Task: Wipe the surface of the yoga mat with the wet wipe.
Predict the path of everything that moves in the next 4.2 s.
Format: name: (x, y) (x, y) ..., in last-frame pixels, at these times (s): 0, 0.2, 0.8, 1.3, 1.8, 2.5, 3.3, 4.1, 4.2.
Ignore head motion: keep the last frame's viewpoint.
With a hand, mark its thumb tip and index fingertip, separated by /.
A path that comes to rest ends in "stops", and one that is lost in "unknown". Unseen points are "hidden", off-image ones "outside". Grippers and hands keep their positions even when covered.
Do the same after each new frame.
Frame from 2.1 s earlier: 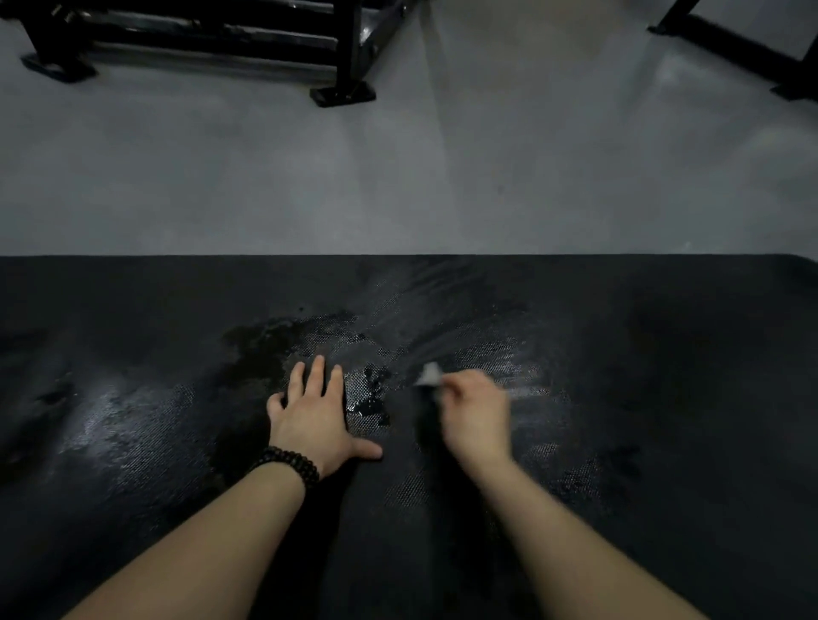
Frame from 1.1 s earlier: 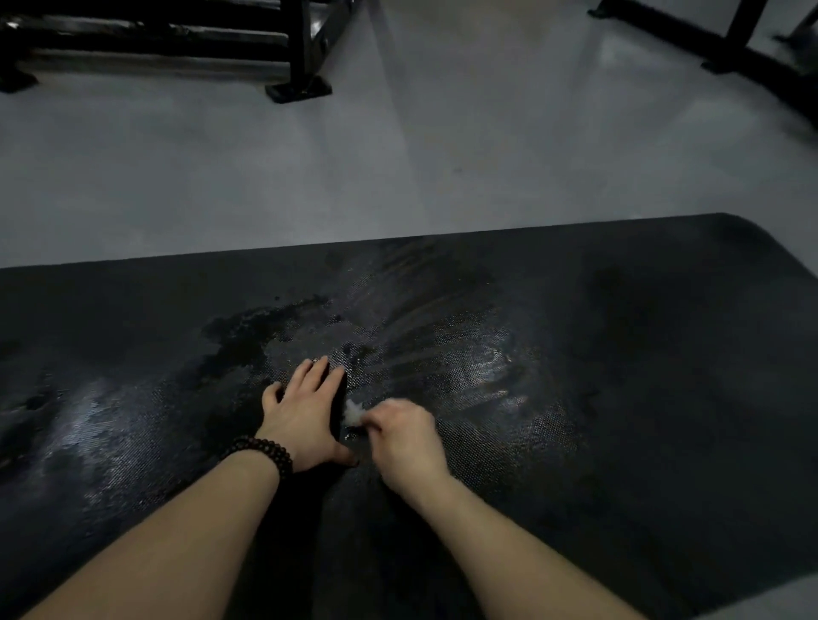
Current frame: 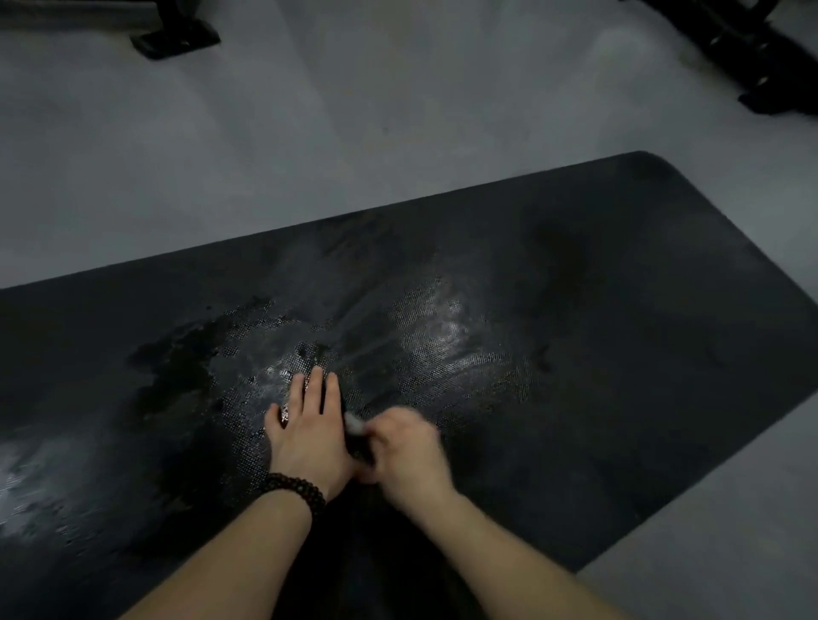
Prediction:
small crumpled white wet wipe: (355, 424) (550, 328) (558, 351) (562, 369) (455, 405) (580, 402) (426, 523) (559, 456) (453, 522)
left hand: (367, 448)/(326, 364) (382, 470)/(331, 365) (384, 472)/(337, 380) (395, 502)/(344, 405) (391, 515)/(342, 413) (403, 547)/(356, 441) (402, 565)/(355, 448) (425, 587)/(380, 466) (421, 585)/(379, 465)
right hand: (373, 442)/(369, 438) (565, 336)/(560, 349) (574, 361)/(564, 363) (579, 384)/(573, 390) (476, 426)/(472, 424) (596, 422)/(586, 419) (442, 560)/(425, 537) (572, 486)/(561, 477) (469, 568)/(454, 550)

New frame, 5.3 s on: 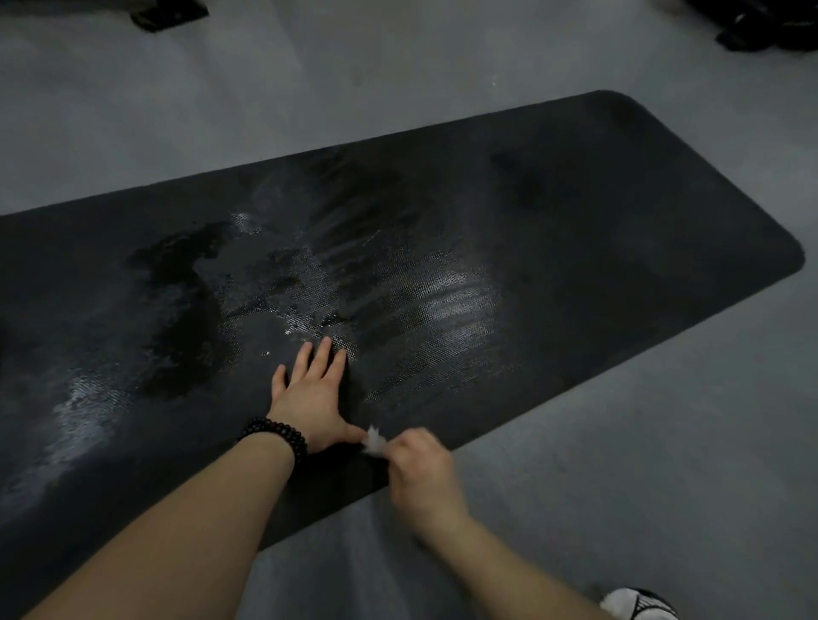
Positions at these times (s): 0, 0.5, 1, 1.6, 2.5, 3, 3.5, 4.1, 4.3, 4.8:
small crumpled white wet wipe: (374, 442) (371, 457) (445, 368) (346, 415) (301, 432) (265, 433) (221, 457) (269, 479) (373, 413) (357, 340)
left hand: (370, 435)/(340, 341) (371, 450)/(336, 357) (313, 477)/(290, 368) (313, 475)/(288, 371) (255, 510)/(233, 397) (243, 504)/(230, 396) (234, 491)/(230, 396) (238, 546)/(224, 409) (240, 537)/(224, 408) (234, 483)/(194, 375)
right hand: (390, 457)/(383, 460) (384, 484)/(377, 474) (458, 388)/(449, 383) (356, 453)/(350, 439) (305, 472)/(301, 447) (275, 463)/(270, 442) (231, 496)/(229, 478) (295, 500)/(282, 488) (384, 446)/(378, 425) (366, 354)/(366, 344)

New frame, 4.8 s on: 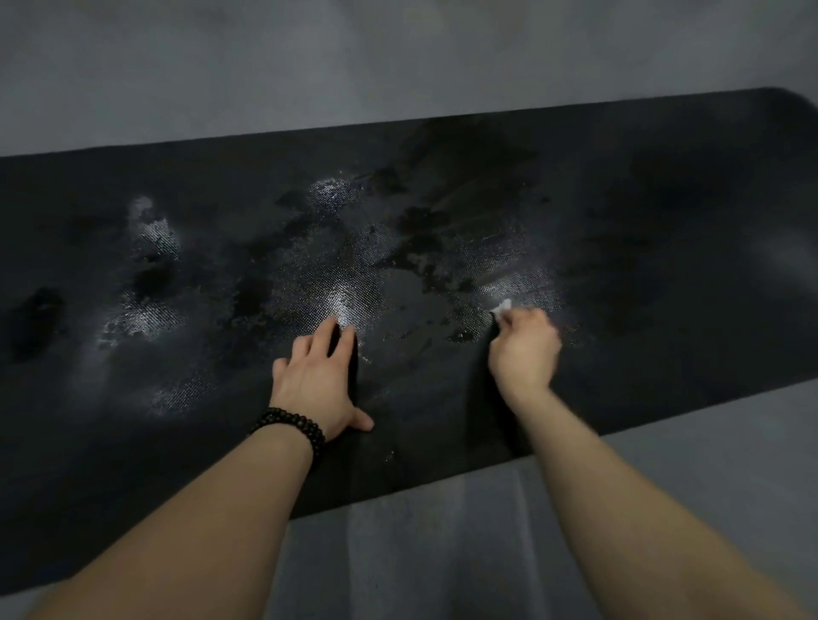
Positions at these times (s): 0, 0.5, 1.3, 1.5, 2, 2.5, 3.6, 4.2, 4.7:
small crumpled white wet wipe: (501, 311) (519, 292) (424, 276) (477, 257) (477, 233) (476, 235) (429, 213) (339, 237) (338, 225)
left hand: (377, 423)/(350, 315) (377, 424)/(347, 319) (393, 384)/(351, 309) (398, 387)/(350, 302) (394, 384)/(342, 285) (380, 352)/(327, 274) (366, 300)/(327, 269) (351, 288)/(306, 234) (349, 285)/(310, 242)
right hand: (511, 326)/(508, 316) (527, 315)/(520, 303) (442, 287)/(430, 289) (491, 269)/(480, 269) (487, 254)/(473, 247) (485, 249)/(479, 245) (436, 226)/(429, 214) (353, 251)/(339, 239) (339, 246)/(333, 239)

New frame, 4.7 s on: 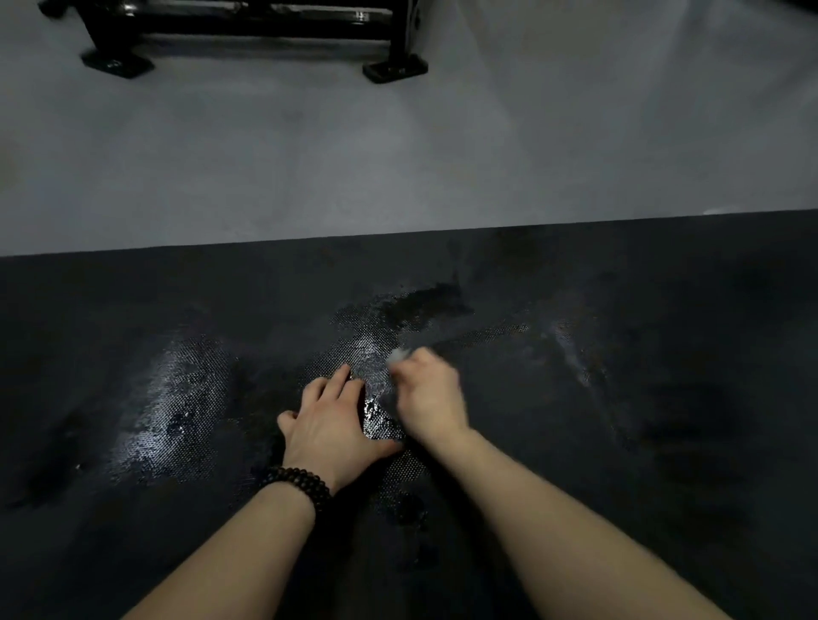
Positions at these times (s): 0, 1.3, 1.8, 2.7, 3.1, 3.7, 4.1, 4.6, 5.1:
small crumpled white wet wipe: (397, 358) (516, 282) (499, 262) (430, 251) (356, 266) (416, 228) (318, 263) (326, 243) (355, 222)
left hand: (407, 439)/(364, 374) (367, 389)/(340, 299) (360, 355)/(338, 302) (354, 368)/(311, 280) (355, 366)/(306, 282) (355, 365)/(309, 281) (281, 349)/(311, 272) (285, 350)/(285, 258) (285, 346)/(285, 259)
right hand: (396, 383)/(390, 373) (533, 290)/(525, 290) (512, 267)/(506, 270) (446, 252)/(439, 258) (373, 265)/(362, 265) (431, 236)/(423, 235) (332, 267)/(323, 266) (344, 248)/(335, 245) (367, 232)/(361, 230)

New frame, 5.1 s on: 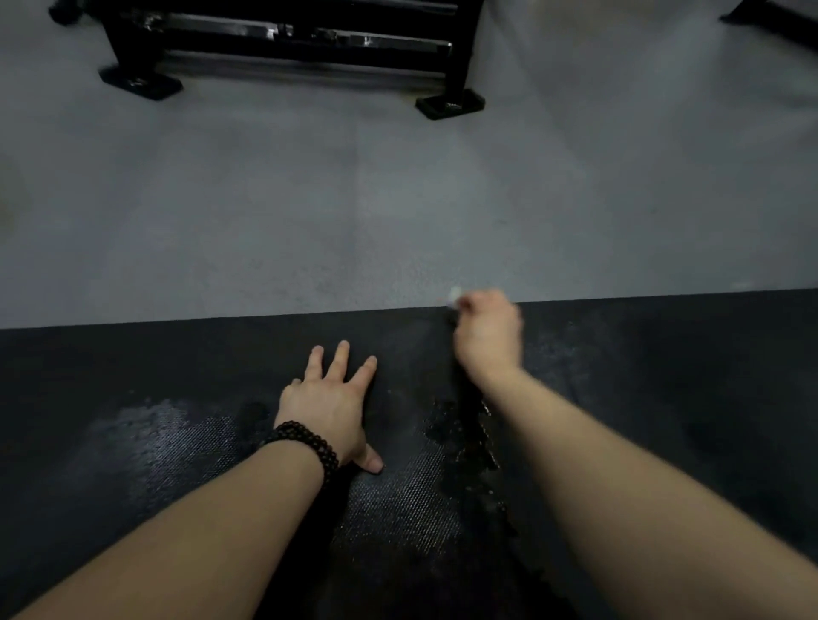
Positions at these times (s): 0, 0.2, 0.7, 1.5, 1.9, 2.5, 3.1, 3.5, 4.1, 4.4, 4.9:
small crumpled white wet wipe: (455, 299) (487, 303) (419, 357) (508, 377) (520, 371) (426, 388) (387, 474) (475, 443) (389, 540) (508, 512) (622, 572)
left hand: (382, 463)/(374, 344) (384, 463)/(357, 346) (384, 461)/(347, 354) (392, 524)/(363, 385) (357, 553)/(355, 394) (351, 557)/(358, 395) (355, 561)/(352, 402) (357, 562)/(357, 403) outside/(364, 457) outside/(362, 458) outside/(362, 463)
right hand: (473, 315)/(460, 308) (497, 327)/(481, 319) (438, 383)/(418, 351) (528, 401)/(509, 378) (536, 399)/(524, 387) (437, 416)/(423, 393) (412, 528)/(383, 490) (496, 482)/(475, 442) (397, 589)/(380, 536) (514, 576)/(507, 523) outside/(618, 586)

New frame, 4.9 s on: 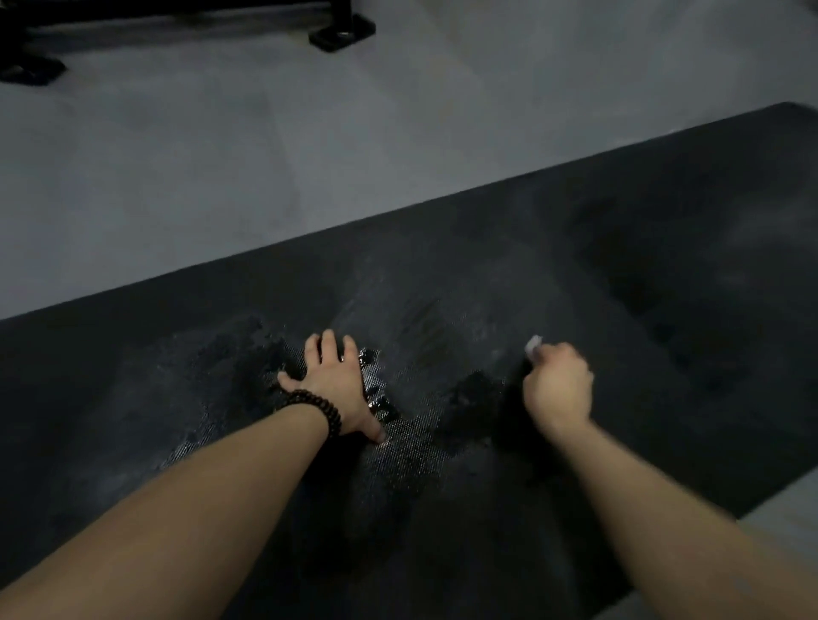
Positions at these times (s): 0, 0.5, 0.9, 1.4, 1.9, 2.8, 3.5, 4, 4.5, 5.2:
small crumpled white wet wipe: (533, 346) (551, 360) (546, 385) (553, 375) (570, 425) (507, 442) (480, 551) (490, 571) (460, 615) (487, 543)
left hand: (385, 445)/(344, 335) (400, 470)/(356, 370) (400, 500)/(357, 383) (397, 502)/(355, 384) (413, 510)/(349, 442) (388, 583)/(347, 460) (457, 613)/(372, 475) (461, 615)/(374, 476) outside/(393, 494) outside/(348, 525)
right hand: (550, 376)/(533, 358) (566, 379)/(552, 367) (566, 398)/(554, 400) (568, 402)/(556, 388) (596, 454)/(579, 439) (534, 464)/(516, 453) (500, 611)/(481, 576) outside/(489, 593) outside (511, 569)/(497, 566)

